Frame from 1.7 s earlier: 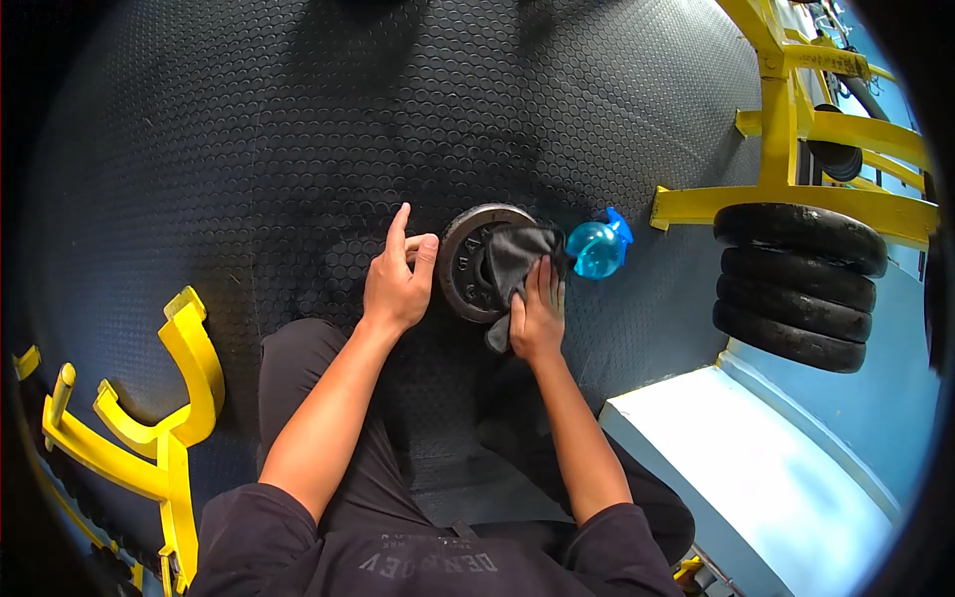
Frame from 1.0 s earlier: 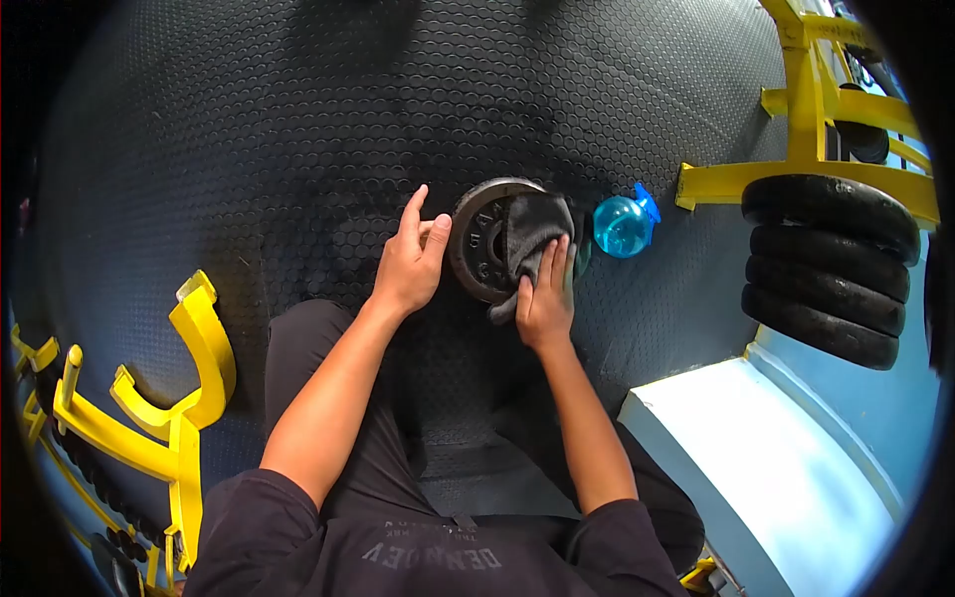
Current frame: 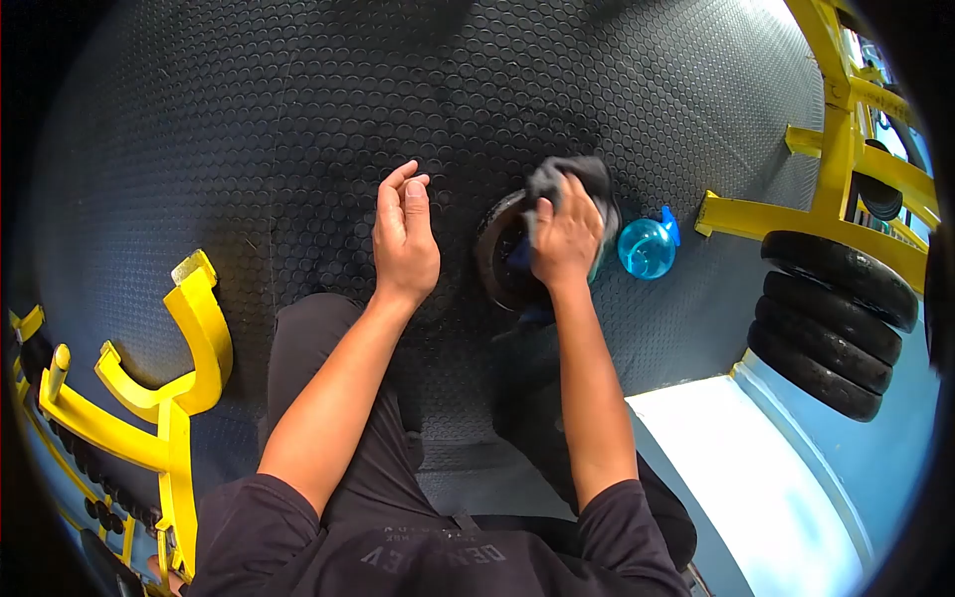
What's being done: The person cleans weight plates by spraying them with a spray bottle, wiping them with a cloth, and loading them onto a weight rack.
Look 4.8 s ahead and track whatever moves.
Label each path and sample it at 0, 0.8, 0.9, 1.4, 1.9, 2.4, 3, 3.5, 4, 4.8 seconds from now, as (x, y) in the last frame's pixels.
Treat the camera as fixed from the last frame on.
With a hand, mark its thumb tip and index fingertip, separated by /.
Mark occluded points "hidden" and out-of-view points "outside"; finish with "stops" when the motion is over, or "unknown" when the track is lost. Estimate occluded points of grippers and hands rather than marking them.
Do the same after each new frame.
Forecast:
black weight plate: (534, 252) (534, 252) (534, 252) (534, 252) (536, 248) (542, 269) (419, 202) (446, 224) (447, 218) (452, 217)
gray and blue cloth: (571, 209) (573, 210) (554, 224) (563, 255) (600, 300) (589, 271) (465, 215) (499, 257) (455, 223) (446, 255)
left hand: (413, 185)/(416, 167) (436, 193)/(438, 177) (436, 194)/(435, 177) (468, 223)/(459, 196) (514, 316)/(544, 278) (564, 319)/(535, 286) (377, 194)/(418, 177) (375, 179)/(439, 189) (379, 180)/(430, 179) (372, 186)/(429, 189)
right hand: (540, 206)/(562, 179) (527, 200)/(547, 182) (493, 221)/(505, 198) (553, 308)/(552, 283) (651, 325)/(629, 303) (569, 334)/(569, 317) (382, 237)/(406, 180) (461, 262)/(492, 233) (396, 212)/(436, 167) (382, 323)/(388, 275)

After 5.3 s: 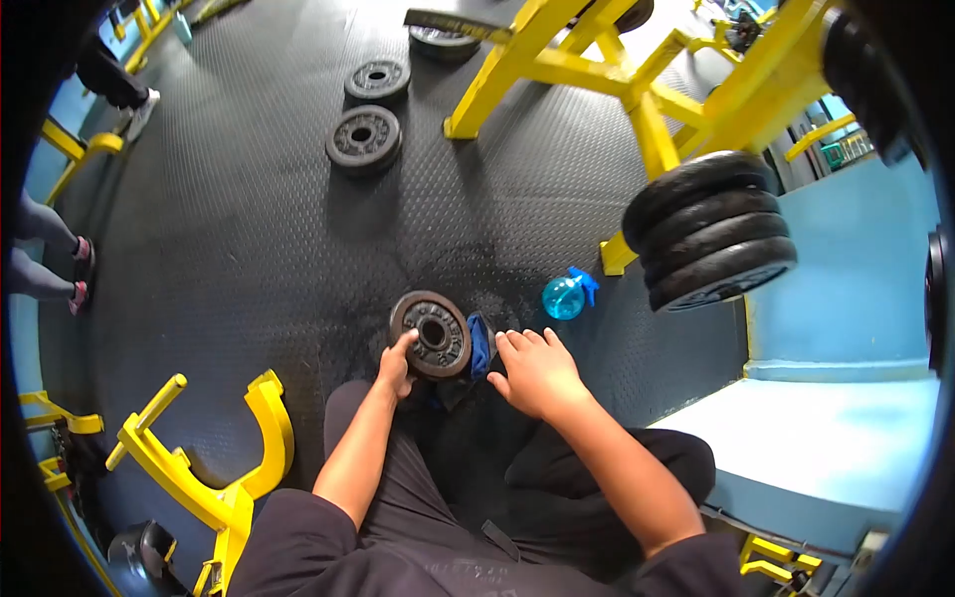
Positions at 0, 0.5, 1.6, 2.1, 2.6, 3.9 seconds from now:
black weight plate: (431, 334) (465, 350) hidden hidden hidden hidden
left hand: (411, 332)/(420, 332) (441, 354)/(453, 354) unknown
right hand: (494, 381)/(505, 342) (495, 411)/(495, 383) unknown

